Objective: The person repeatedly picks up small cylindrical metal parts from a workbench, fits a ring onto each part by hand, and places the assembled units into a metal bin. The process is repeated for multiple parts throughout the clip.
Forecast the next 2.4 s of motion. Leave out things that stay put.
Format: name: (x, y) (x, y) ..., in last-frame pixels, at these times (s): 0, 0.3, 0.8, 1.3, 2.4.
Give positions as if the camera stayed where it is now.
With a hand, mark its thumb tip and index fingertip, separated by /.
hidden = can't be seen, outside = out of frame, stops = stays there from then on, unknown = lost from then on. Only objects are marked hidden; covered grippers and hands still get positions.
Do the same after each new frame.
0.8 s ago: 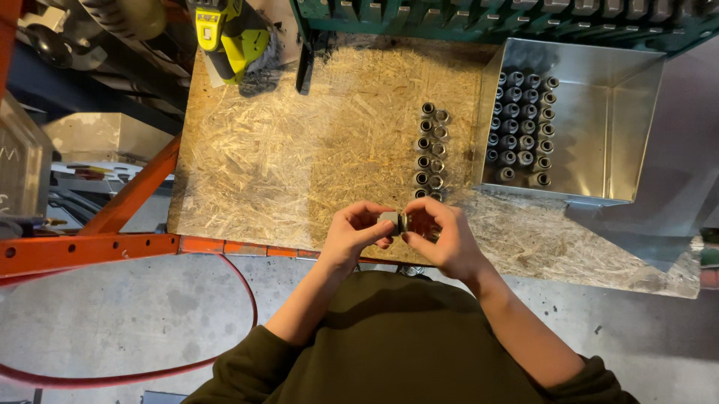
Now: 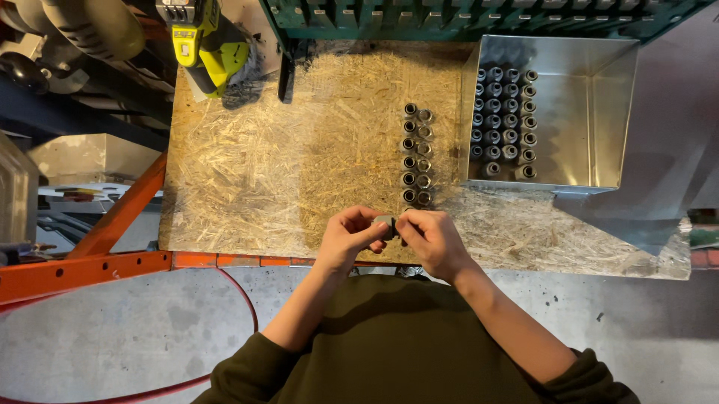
right hand: (398, 221)/(399, 236) (399, 224)/(397, 239) (394, 239)/(394, 221) (390, 239)/(395, 228) (399, 225)/(403, 244)

